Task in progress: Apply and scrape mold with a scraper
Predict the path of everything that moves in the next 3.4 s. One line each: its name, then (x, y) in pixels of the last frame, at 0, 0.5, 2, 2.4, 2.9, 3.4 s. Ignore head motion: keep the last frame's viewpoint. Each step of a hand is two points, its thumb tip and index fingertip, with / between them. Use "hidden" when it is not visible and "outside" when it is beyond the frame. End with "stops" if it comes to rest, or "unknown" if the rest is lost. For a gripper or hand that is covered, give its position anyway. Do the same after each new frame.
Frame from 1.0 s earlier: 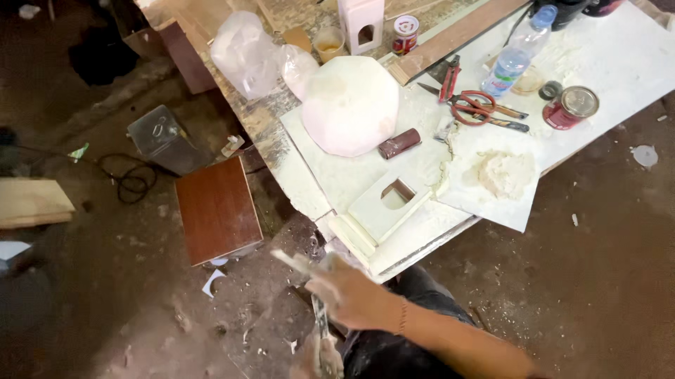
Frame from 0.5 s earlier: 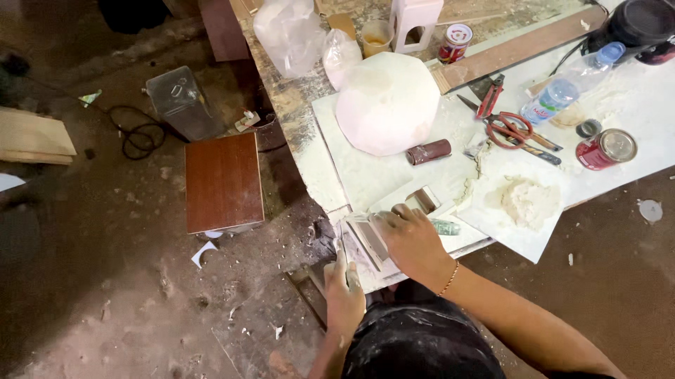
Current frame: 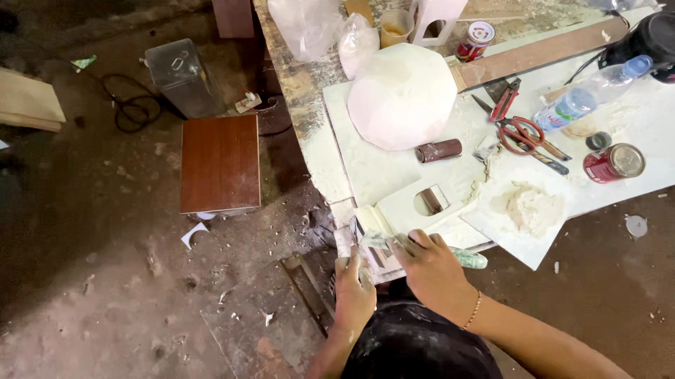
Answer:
green-handled scraper: (422, 251) (454, 229) (388, 238) (386, 242) (396, 220) (466, 209)
wooden-handled scraper: (354, 251) (347, 252) (357, 242) (355, 244) (356, 239) (339, 201)
white box model with arched opening: (406, 216) (424, 224) stops
left hand: (361, 276)/(355, 245) (353, 253)/(343, 241) (381, 265)/(344, 242) (344, 248)/(344, 235) (343, 240)/(347, 224) (357, 204)/(348, 191)
right hand: (410, 257)/(393, 237) (450, 241)/(453, 249) (385, 244)/(380, 217) (383, 240)/(378, 216) (390, 217)/(382, 193) (458, 187)/(446, 173)

